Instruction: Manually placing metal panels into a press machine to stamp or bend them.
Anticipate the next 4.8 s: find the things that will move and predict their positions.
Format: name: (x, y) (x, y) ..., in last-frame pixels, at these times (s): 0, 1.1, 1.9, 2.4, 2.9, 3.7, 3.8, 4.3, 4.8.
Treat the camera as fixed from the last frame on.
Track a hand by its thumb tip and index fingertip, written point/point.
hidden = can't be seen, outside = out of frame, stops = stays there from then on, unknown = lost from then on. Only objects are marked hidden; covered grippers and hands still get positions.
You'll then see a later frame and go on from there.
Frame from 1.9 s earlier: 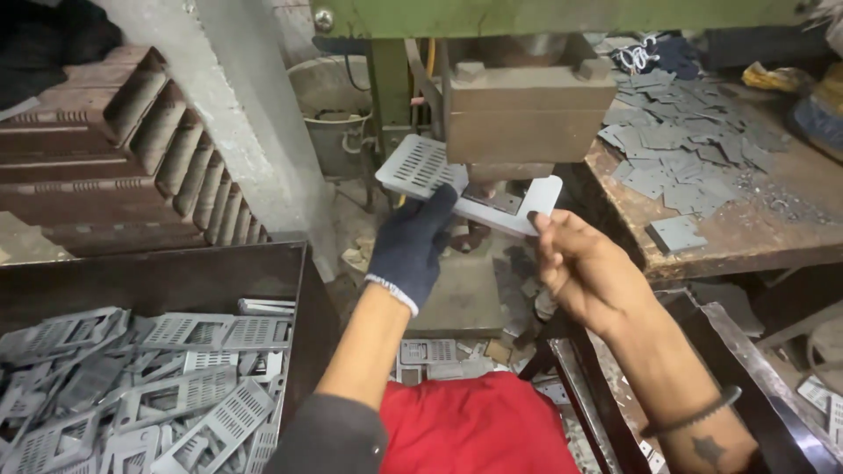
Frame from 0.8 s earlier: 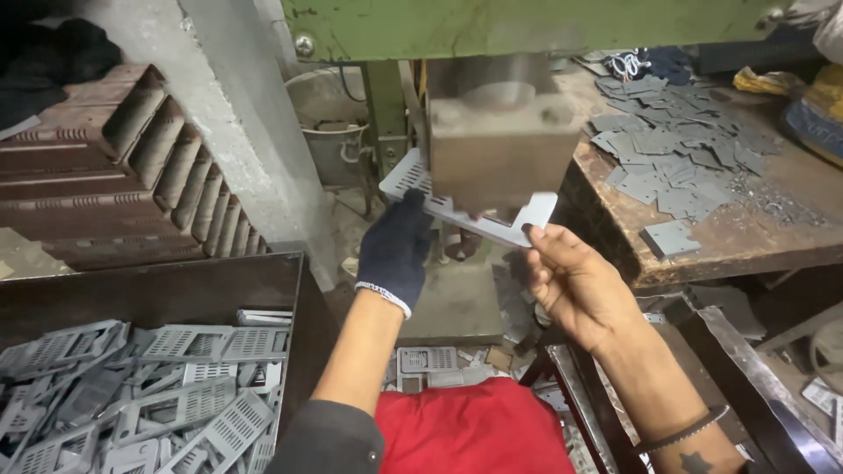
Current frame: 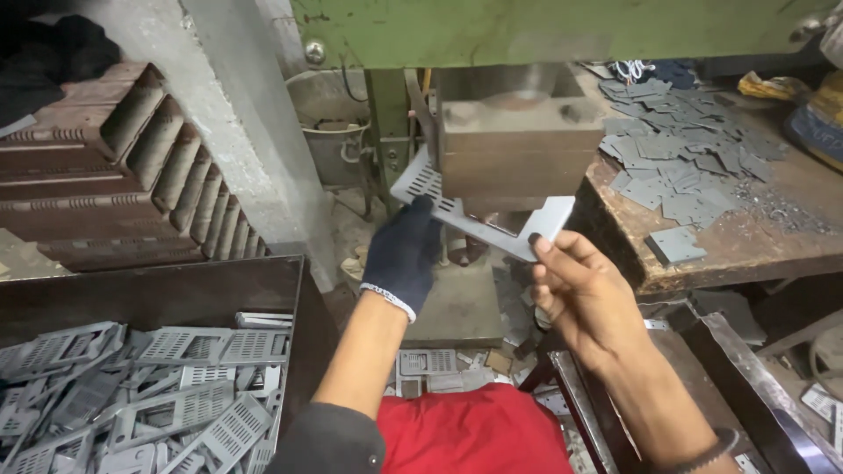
grey slotted metal panel: (474, 219) (473, 220) (459, 232) hidden hidden (483, 331) (481, 329) (484, 324) (490, 320)
small grey square plate: hidden hidden (684, 241) (682, 241) (547, 272) (478, 352) (476, 350) (477, 345) (482, 342)
left hand: (421, 200)/(424, 217) (423, 194)/(427, 189) (424, 223)/(419, 195) (370, 390)/(378, 371) unknown
right hand: (546, 243)/(550, 246) (538, 253)/(538, 255) (653, 262)/(663, 265) (665, 258)/(716, 241) (558, 304)/(585, 262) (511, 338)/(503, 331) (511, 338)/(505, 330) (515, 334)/(510, 328) (519, 335)/(513, 329)

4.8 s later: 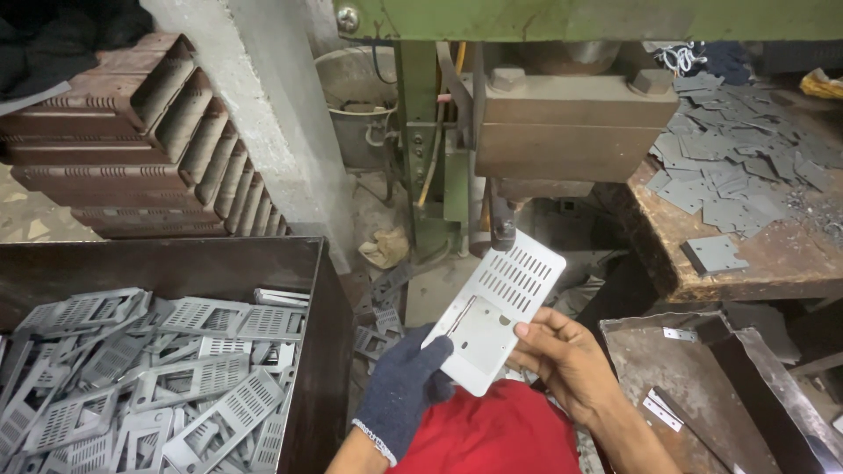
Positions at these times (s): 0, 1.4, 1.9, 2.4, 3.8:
grey slotted metal panel: (495, 309) (559, 302) (525, 240) (522, 244) (547, 235)
small metal hinge: (462, 317) (514, 302) (484, 227) hidden hidden
small grey square plate: (485, 330) (540, 324) (509, 248) (515, 251) (538, 237)
left hand: (444, 342)/(455, 332) (489, 325)/(504, 316) (459, 247)/(465, 246) (460, 246)/(469, 243) (475, 235)/(477, 226)
right hand: (524, 327)/(519, 321) (589, 329)/(582, 315) (564, 245)/(555, 233) (565, 242)/(561, 237) (589, 222)/(591, 216)

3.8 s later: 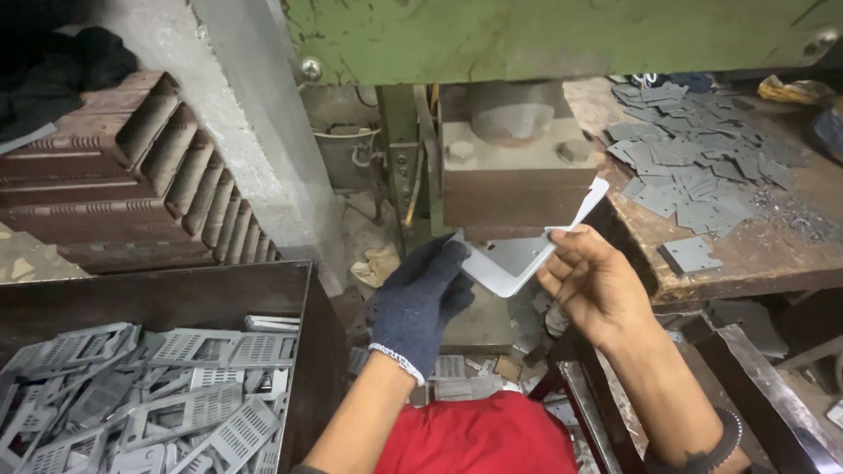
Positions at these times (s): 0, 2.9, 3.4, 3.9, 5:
grey slotted metal panel: hidden (275, 332) (381, 341) (426, 330) (450, 354)
left hand: (453, 254)/(454, 244) (244, 342)/(257, 314) (361, 358)/(363, 335) (421, 359)/(430, 334) (440, 386)/(445, 362)

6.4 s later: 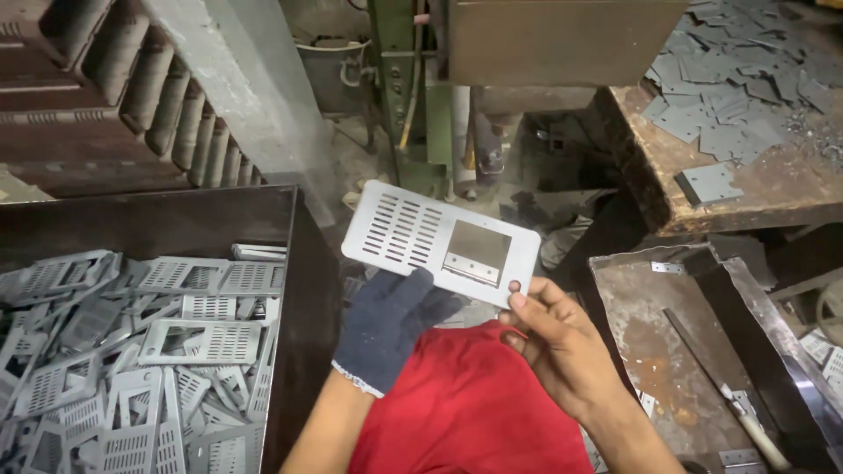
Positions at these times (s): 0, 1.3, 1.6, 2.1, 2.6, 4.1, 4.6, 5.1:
grey slotted metal panel: (441, 245) (471, 151) (467, 113) (464, 126) (484, 138) (414, 125) hidden hidden
small metal hinge: (472, 269) (508, 166) (503, 127) hidden hidden hidden hidden hidden
small grey square plate: hidden hidden hidden hidden hidden (720, 175) (712, 175) (547, 216)
left hand: (422, 278)/(428, 258) (443, 178)/(452, 180) (446, 131)/(454, 130) (424, 143)/(427, 122) (435, 129)/(446, 150) (364, 130)/(377, 123) unknown
right hand: (519, 297)/(512, 290) (574, 193)/(569, 194) (566, 149)/(566, 153) (571, 149)/(569, 152) (593, 156)/(591, 160) (674, 188)/(696, 186) (690, 198)/(751, 173) (553, 252)/(592, 193)

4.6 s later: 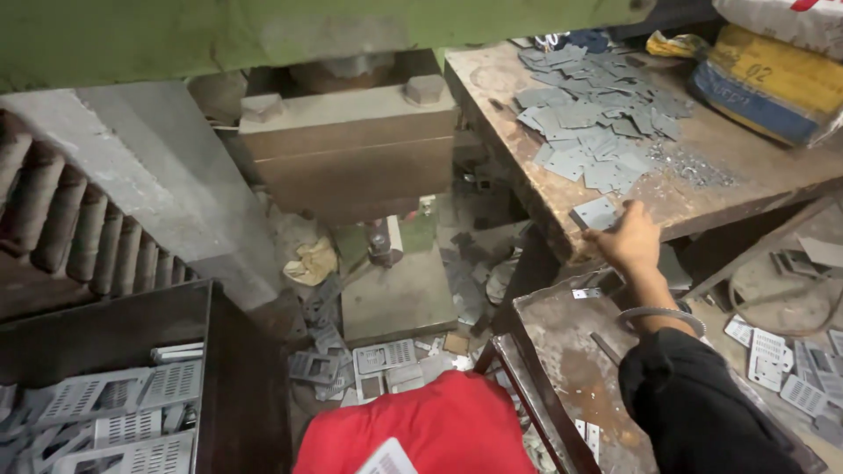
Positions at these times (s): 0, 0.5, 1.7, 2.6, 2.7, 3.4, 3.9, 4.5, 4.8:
grey slotted metal panel: hidden hidden (402, 316) (408, 316) (418, 315) (396, 255) (392, 261) (403, 246) (400, 247)
small metal hinge: hidden hidden (378, 333) (383, 332) (389, 330) (366, 246) (363, 259) hidden hidden
small grey square plate: (597, 213) (448, 286) (401, 342) (404, 341) (411, 340) (397, 259) (395, 261) (405, 244) (403, 242)
right hand: (586, 234)/(627, 206) (464, 315)/(486, 257) (435, 320)/(431, 307) (440, 320)/(438, 311) (451, 322)/(450, 312) (442, 227)/(430, 219) (440, 226)/(435, 218) (453, 210)/(459, 209) (449, 209)/(444, 207)

